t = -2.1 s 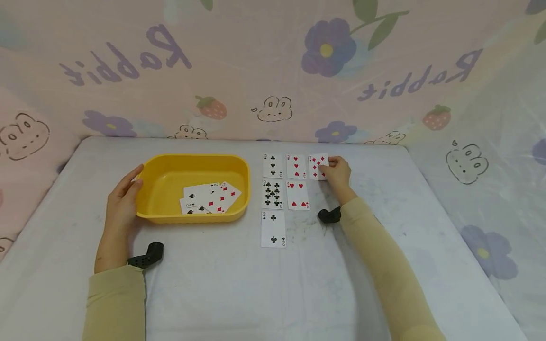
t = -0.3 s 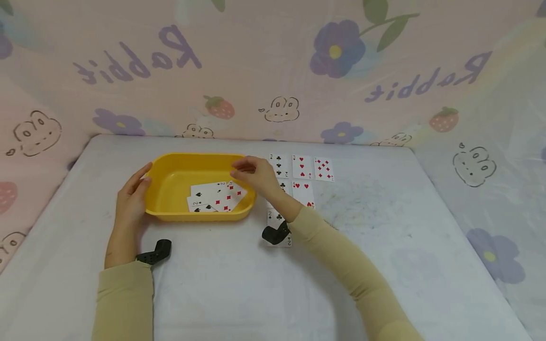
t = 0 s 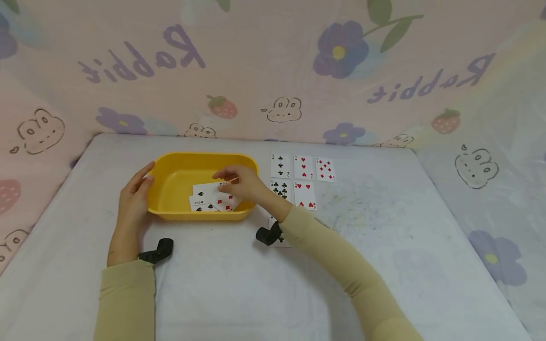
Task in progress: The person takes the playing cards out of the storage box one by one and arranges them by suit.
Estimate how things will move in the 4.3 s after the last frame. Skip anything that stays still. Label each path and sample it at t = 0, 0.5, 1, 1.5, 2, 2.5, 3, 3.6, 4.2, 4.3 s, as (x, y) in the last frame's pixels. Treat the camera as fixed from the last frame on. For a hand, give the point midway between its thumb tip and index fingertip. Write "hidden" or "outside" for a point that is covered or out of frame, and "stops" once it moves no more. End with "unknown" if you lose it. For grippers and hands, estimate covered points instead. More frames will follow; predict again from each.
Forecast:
five of diamonds card: (229, 199) (226, 198) (225, 199) (227, 196) (221, 181) (241, 172) (281, 176) (315, 187) (329, 198) (330, 197)
right hand: (218, 184) (221, 200) (225, 201) (223, 199) (226, 170) (250, 164) (290, 168) (326, 178) (339, 189) (340, 191)

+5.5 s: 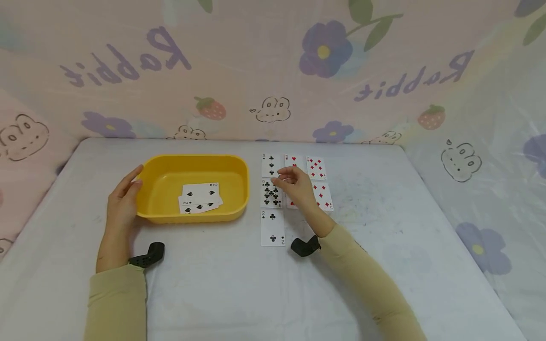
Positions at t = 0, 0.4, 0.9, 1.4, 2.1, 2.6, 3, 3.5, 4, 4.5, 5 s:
two of spades card: (200, 193) (200, 193) (200, 193) (200, 193) (200, 177) (229, 168) (259, 162) (291, 161) (321, 160) (338, 167) (337, 168)
right hand: (277, 177) (237, 171) (206, 176) (202, 193) (209, 173) (236, 159) (267, 154) (300, 153) (331, 154) (347, 161) (345, 162)

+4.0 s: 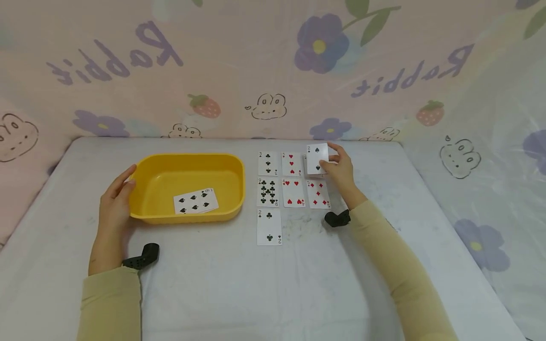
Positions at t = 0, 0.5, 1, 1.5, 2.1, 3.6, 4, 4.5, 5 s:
two of spades card: (317, 158) (335, 165) stops
six of spades card: (196, 202) (196, 202) (196, 202) (196, 202) (196, 202) (196, 205) (194, 183) (224, 166) (267, 166)
right hand: (328, 152) (344, 158) (342, 160) (304, 156) (242, 166) (202, 202) (206, 178) (235, 163) (278, 161)

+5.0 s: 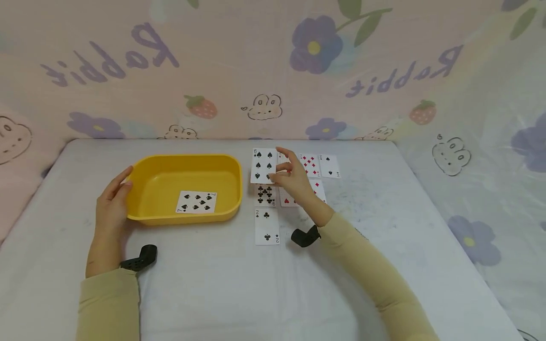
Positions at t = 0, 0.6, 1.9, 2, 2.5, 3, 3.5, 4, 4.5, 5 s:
six of spades card: (264, 166) (312, 166) (339, 193) stops
seven of spades card: (196, 202) (196, 202) (196, 202) (196, 202) (196, 202) (196, 202) (196, 202) (196, 202) (197, 201) (194, 190)
right hand: (275, 161) (324, 161) (347, 187) (343, 184) (293, 169) (254, 166) (213, 177) (194, 191) (200, 201) (200, 180)

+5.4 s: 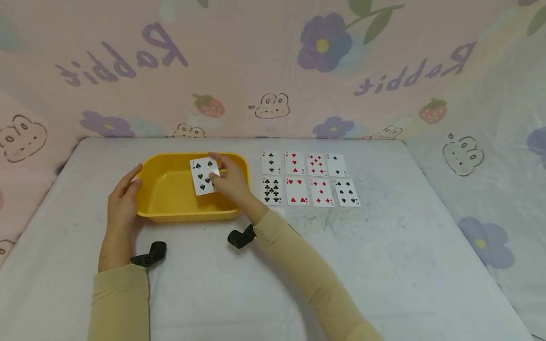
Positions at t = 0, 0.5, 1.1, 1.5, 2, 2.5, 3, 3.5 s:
seven of spades card: (206, 175) (228, 168) (285, 183) (313, 192) (338, 206) (349, 218) (355, 224) (355, 224)
right hand: (210, 164) (234, 158) (291, 172) (319, 183) (345, 196) (357, 210) (363, 217) (362, 213)

